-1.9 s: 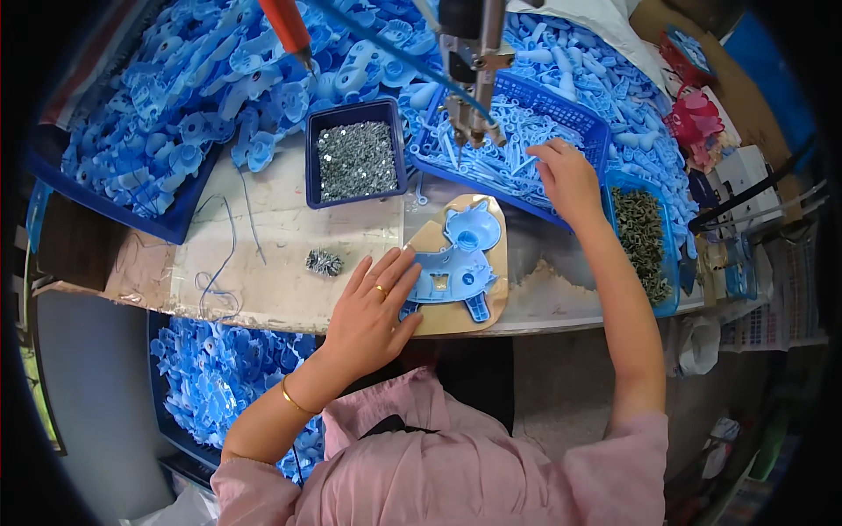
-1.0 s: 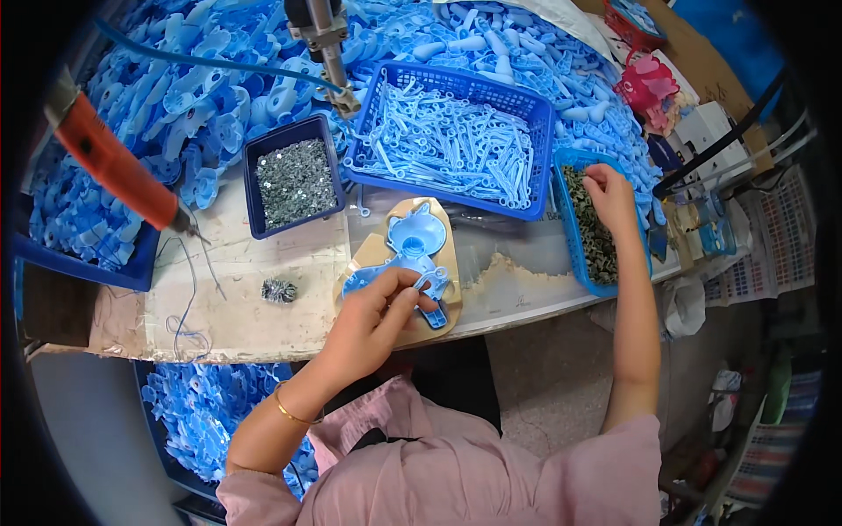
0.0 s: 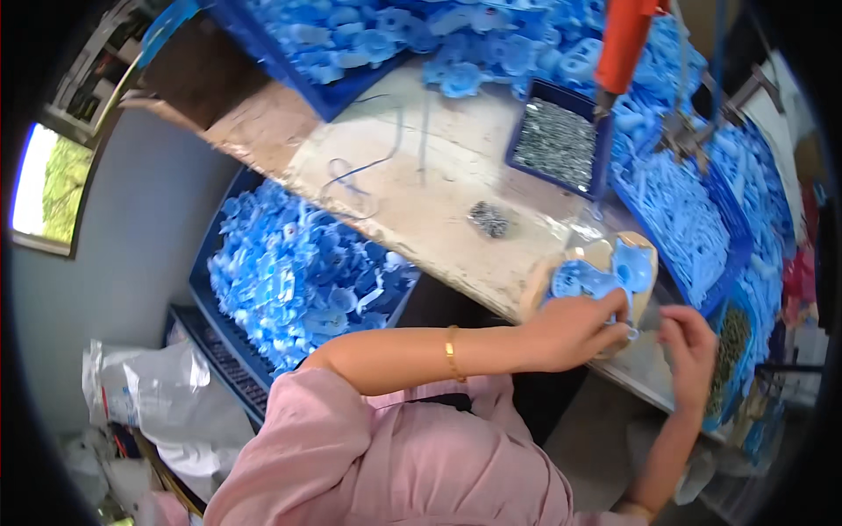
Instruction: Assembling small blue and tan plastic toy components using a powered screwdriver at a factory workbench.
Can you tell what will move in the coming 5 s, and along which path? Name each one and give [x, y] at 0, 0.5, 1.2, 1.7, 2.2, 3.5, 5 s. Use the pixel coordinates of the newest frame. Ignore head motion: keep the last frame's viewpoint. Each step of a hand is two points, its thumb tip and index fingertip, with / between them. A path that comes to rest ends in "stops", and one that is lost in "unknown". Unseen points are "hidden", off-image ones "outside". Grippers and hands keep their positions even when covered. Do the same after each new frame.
blue toy body shell: [608, 283] [608, 283] [608, 283] [594, 291] stops
thin blue plastic link rod: [626, 329] [606, 324] [605, 314] [588, 297] [583, 294] hidden hidden
small brass-colored spring: [654, 330] [618, 319] [614, 314] [603, 304] hidden hidden hidden
orange powered screwdriver: [624, 39] [624, 39] [624, 39] [624, 39] [624, 39] [684, 101] [701, 164]
left hand: [619, 336]/[616, 322] [600, 328]/[593, 314] [591, 328]/[597, 304] [565, 289]/[576, 264] [567, 286]/[562, 281] [574, 165]/[571, 159] [581, 278]/[577, 258]
right hand: [667, 322]/[662, 314] [630, 310]/[621, 301] [609, 327]/[609, 310] [607, 302]/[614, 291] [607, 302]/[612, 290] [658, 98]/[664, 71] [632, 184]/[630, 149]

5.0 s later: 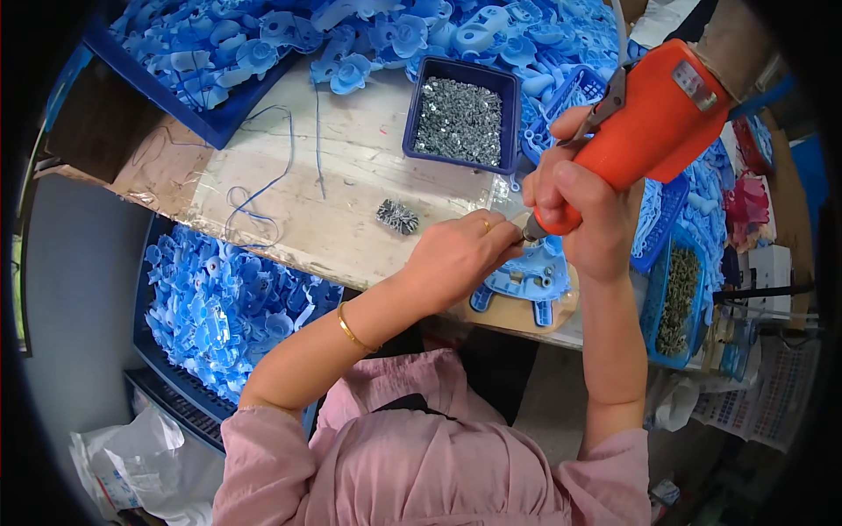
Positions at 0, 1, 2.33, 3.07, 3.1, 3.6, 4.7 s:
blue toy body shell: [529, 270] [522, 277] [538, 266] [561, 312] [553, 318] hidden hidden
orange powered screwdriver: [638, 131] [600, 180] hidden [407, 25] stops
black auto-feed screwdriver: [629, 98] [629, 98] [715, 217] [677, 93] [675, 90] [650, 46] [650, 46]
left hand: [514, 260]/[507, 240] [509, 268]/[500, 232] [528, 303]/[535, 283] [516, 359]/[528, 346] [508, 372]/[520, 360] [227, 326]/[215, 320] [183, 269]/[158, 253]
right hand: [558, 162]/[551, 122] [527, 203]/[539, 188] [720, 191]/[714, 115] unknown

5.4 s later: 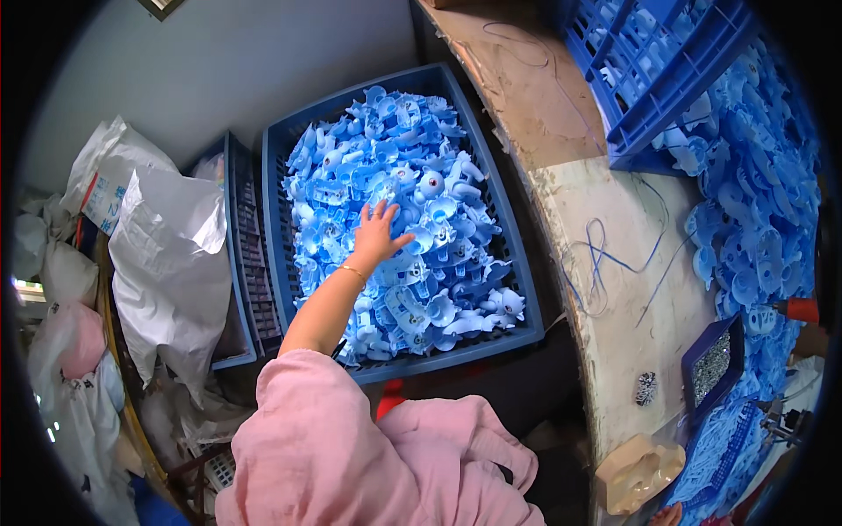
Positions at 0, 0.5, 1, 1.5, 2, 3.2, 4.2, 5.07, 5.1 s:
blue toy body shell: [392, 191] [376, 196] [308, 137] [310, 141] hidden hidden hidden hidden hidden
left hand: [406, 242]/[394, 210] [388, 238]/[384, 221] [308, 153]/[295, 136] [394, 196]/[375, 167] [357, 181]/[353, 167] [479, 328]/[482, 298] [359, 286]/[348, 248] [303, 280]/[296, 280] [301, 281]/[295, 284]
right hand: [676, 510]/[673, 506] [672, 495]/[671, 493] [674, 495]/[671, 492] [666, 505]/[667, 502] [651, 516]/[649, 515] [657, 513]/[657, 509] [657, 502]/[659, 500] stops

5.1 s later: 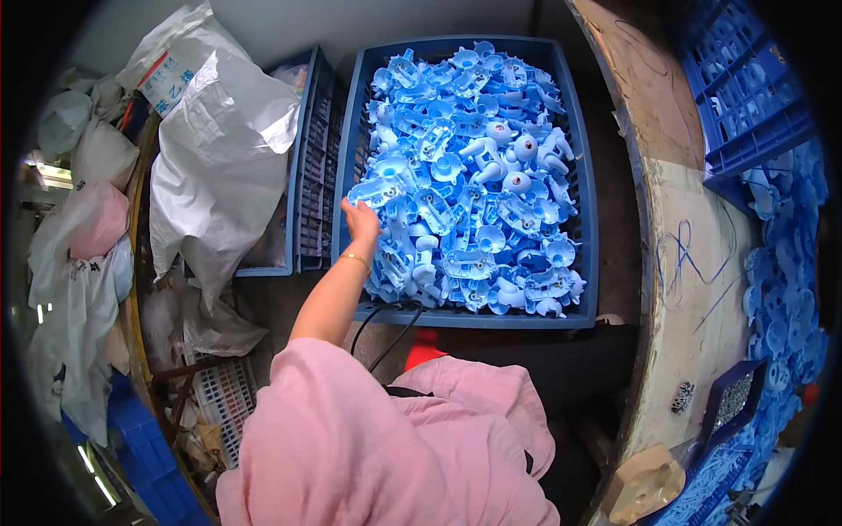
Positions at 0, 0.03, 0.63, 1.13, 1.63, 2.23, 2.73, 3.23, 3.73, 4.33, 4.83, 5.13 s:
blue toy body shell: [438, 147] [438, 147] [438, 147] [422, 137] [390, 123] hidden hidden hidden hidden hidden hidden hidden
left hand: [365, 202]/[356, 201] [362, 203]/[352, 205] [369, 203]/[359, 184] [433, 179]/[421, 157] [402, 142]/[387, 122] [414, 158]/[402, 135] [423, 104]/[418, 94] [405, 77]/[391, 70] [430, 102]/[412, 85] [466, 126]/[472, 96] [521, 159]/[523, 132] [479, 345]/[493, 320]
right hand: [637, 524]/[636, 523] [637, 523]/[636, 523] [634, 525]/[633, 521] outside/[631, 523] outside outside outside outside outside outside outside outside

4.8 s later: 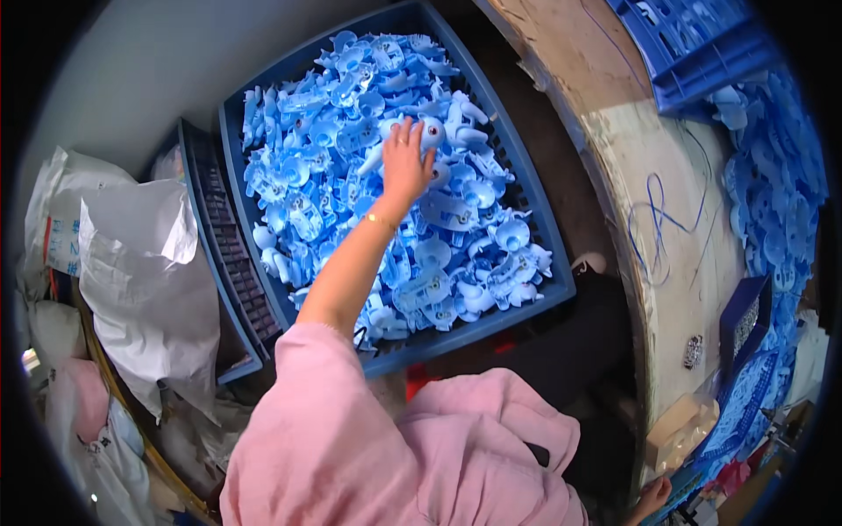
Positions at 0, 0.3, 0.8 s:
left hand: [433, 151]/[423, 122] [469, 359]/[472, 331] [412, 341]/[417, 327]

